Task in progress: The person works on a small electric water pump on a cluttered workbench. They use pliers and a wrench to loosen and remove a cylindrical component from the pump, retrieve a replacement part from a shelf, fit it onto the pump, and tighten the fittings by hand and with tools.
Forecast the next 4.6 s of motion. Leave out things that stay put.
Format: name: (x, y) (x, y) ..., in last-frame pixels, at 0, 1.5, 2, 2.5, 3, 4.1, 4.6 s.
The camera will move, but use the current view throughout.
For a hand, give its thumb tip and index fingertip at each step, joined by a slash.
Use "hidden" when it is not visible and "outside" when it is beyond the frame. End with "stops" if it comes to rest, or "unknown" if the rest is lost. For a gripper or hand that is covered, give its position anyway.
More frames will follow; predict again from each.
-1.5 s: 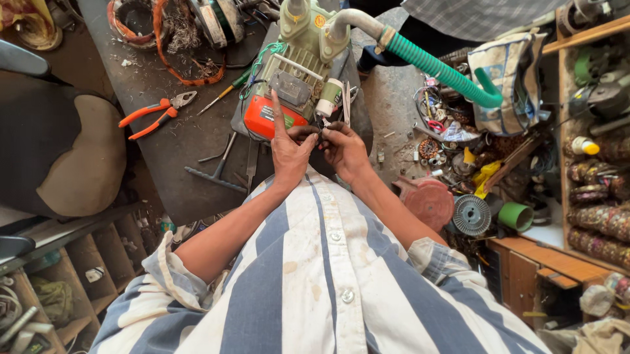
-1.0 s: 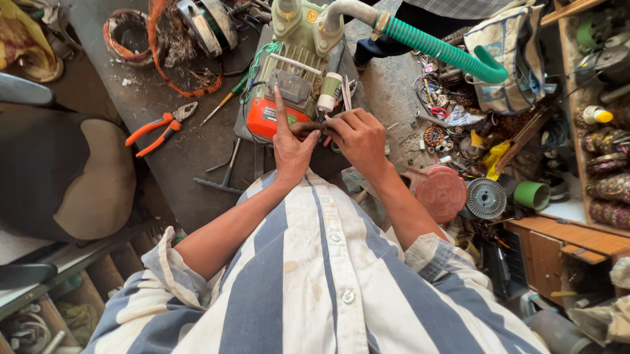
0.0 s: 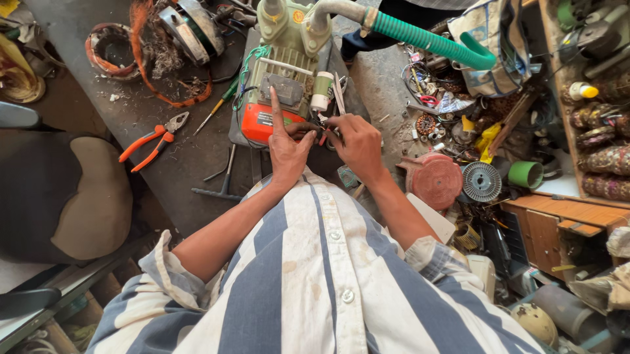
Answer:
right hand: (325, 130)/(329, 121) (322, 121)/(321, 127) (324, 134)/(316, 127) (318, 122)/(325, 116) (318, 114)/(322, 114) (317, 128)/(317, 127) (356, 38)/(351, 25)

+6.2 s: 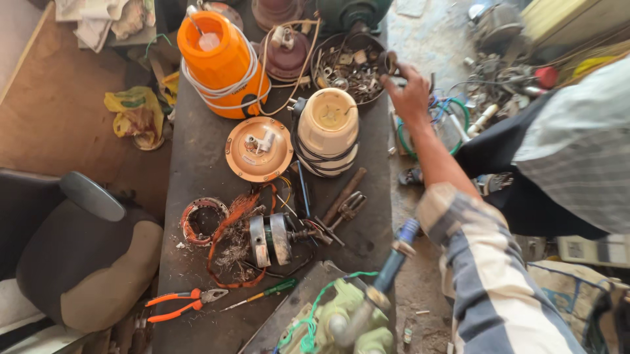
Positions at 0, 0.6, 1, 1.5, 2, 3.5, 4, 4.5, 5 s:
black electrical tape roll: (388, 63) outside outside outside outside outside outside outside outside
right hand: (379, 72)/(390, 52) outside outside outside outside outside outside outside outside

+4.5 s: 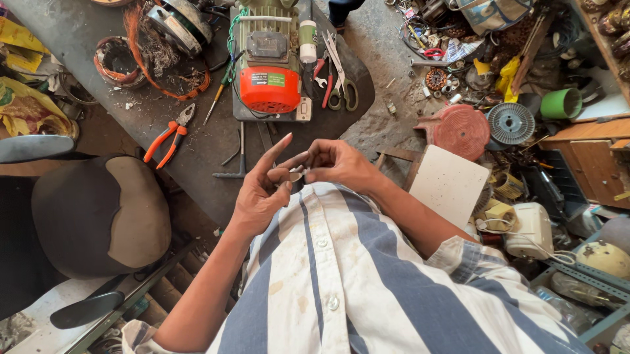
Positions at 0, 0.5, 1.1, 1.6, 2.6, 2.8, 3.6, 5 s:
black electrical tape roll: (293, 179) (288, 189) (290, 198) (283, 200) hidden hidden (236, 143) (236, 143)
thin black pump wires: (259, 115) (259, 115) (259, 115) (259, 115) (259, 115) (259, 115) (314, 77) (325, 85)
left hand: (290, 186)/(287, 136) (283, 194)/(284, 144) (305, 208)/(292, 148) (293, 210)/(296, 143) (223, 149)/(199, 115) (233, 134)/(209, 105) (319, 80)/(294, 69) (332, 83)/(300, 68)
right hand: (309, 179)/(303, 166) (311, 193)/(294, 180) (305, 194)/(301, 185) (312, 211)/(304, 192) (398, 147)/(397, 135) (368, 153)/(364, 143) (315, 67)/(314, 58) (334, 88)/(327, 65)

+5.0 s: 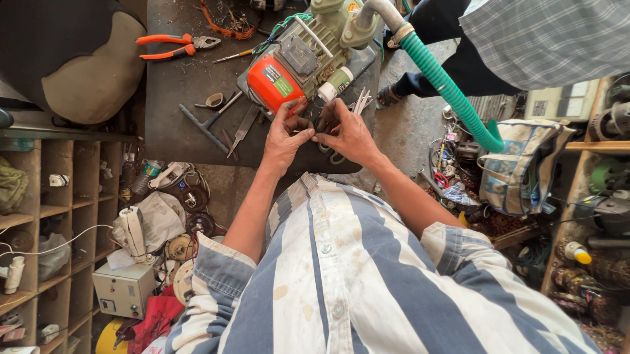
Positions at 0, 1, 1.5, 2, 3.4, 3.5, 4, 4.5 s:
thin black pump wires: (314, 127) (307, 117) (309, 115) (309, 116) (300, 111) (300, 111) (306, 115) (304, 113)
left hand: (316, 130)/(304, 97) (299, 122)/(282, 95) (305, 121)/(289, 102) (305, 120)/(283, 94) (304, 121)/(278, 89) (304, 120)/(277, 88) (300, 114)/(269, 78) (298, 112)/(271, 75)
right hand: (314, 136)/(324, 114) (319, 122)/(312, 115) (310, 118)/(321, 99) (313, 120)/(324, 102) (297, 100)/(301, 96) (301, 101)/(301, 93) (313, 122)/(311, 109) (314, 123)/(308, 110)

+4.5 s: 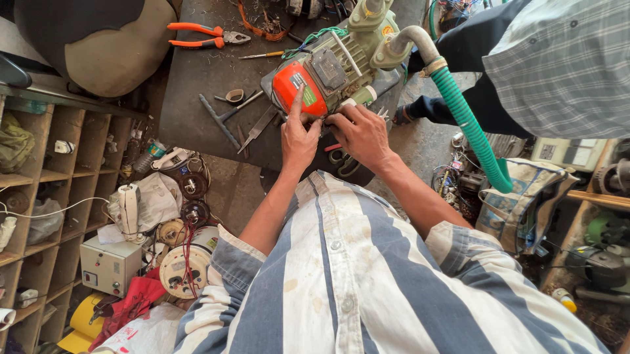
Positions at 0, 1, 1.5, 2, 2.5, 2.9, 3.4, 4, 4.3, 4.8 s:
right hand: (333, 132)/(330, 120) (330, 139)/(334, 132) (324, 114)/(331, 106) (323, 109)/(329, 96) (337, 128)/(334, 113) (337, 132)/(329, 118) (335, 132)/(329, 123) (330, 125)/(330, 117) (337, 125)/(331, 107) (335, 132)/(330, 124)

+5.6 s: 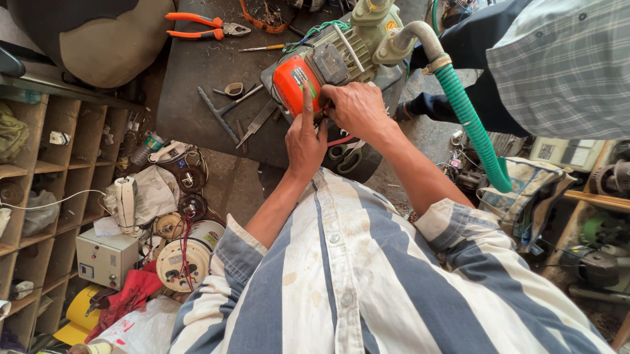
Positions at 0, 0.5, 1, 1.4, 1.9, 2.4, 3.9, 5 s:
left hand: (325, 122)/(301, 84) (323, 119)/(315, 87) (322, 120)/(302, 82) (323, 119)/(296, 76) (322, 118)/(297, 76) (316, 115)/(297, 77) (323, 119)/(304, 80) (319, 121)/(297, 81)
right hand: (329, 110)/(329, 103) (331, 107)/(333, 97) (339, 116)/(335, 106) (341, 124)/(337, 111) (339, 128)/(334, 112) (332, 127)/(329, 115) (337, 120)/(333, 109) (331, 122)/(324, 113)

